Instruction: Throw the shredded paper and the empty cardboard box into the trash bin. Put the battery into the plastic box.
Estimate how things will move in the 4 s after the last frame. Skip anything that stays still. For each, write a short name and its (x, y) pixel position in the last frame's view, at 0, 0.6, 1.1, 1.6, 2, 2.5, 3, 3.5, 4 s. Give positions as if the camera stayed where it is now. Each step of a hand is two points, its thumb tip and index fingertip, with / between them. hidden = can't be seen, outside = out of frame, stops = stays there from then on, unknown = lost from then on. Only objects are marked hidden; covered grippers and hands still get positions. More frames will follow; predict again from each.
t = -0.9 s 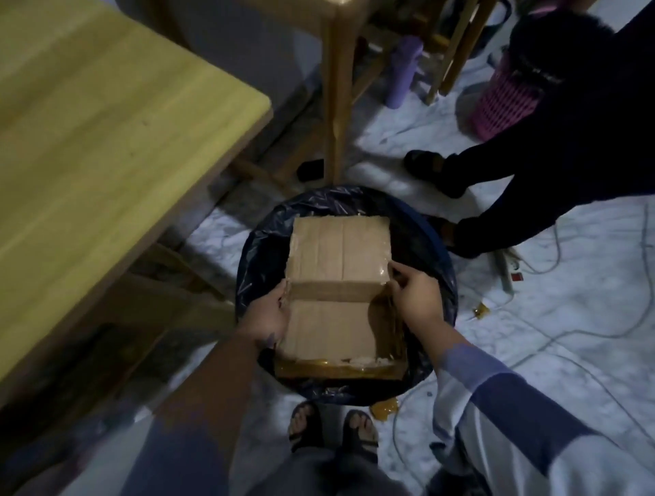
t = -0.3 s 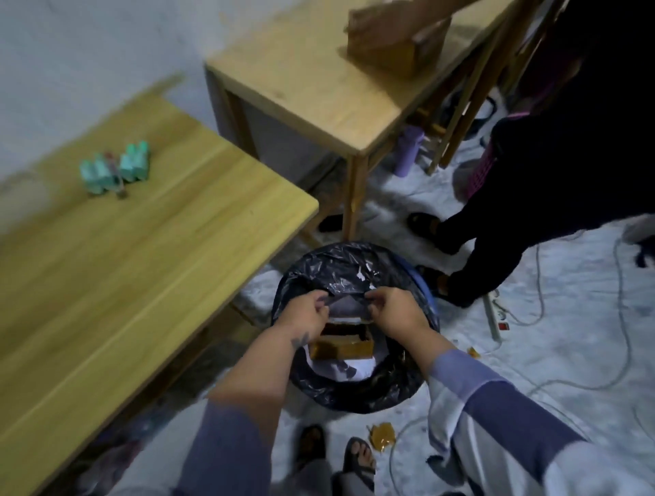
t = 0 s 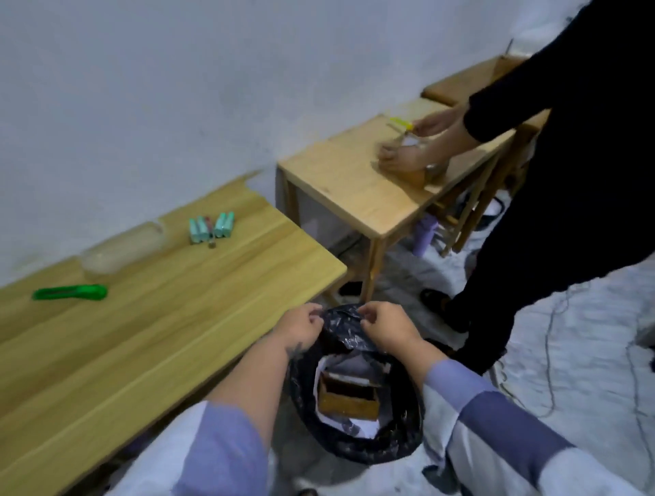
bunch of mint-green batteries: (211, 228) (211, 228) (211, 228) (202, 221) (201, 224) (163, 211) (124, 245) (118, 247) (123, 253)
left hand: (319, 314)/(322, 307) (160, 268)/(166, 260) (105, 254)/(76, 246) (114, 250)/(69, 248) (114, 250)/(69, 249) (115, 249)/(73, 248) (120, 255)/(81, 244) stops
right hand: (365, 320)/(356, 312) (232, 254)/(229, 250) (193, 234)/(220, 218) (186, 229)/(207, 217) (187, 236)/(204, 216) (163, 221)/(157, 197) (132, 247)/(111, 236) (123, 249)/(111, 231) (123, 235)/(121, 235)

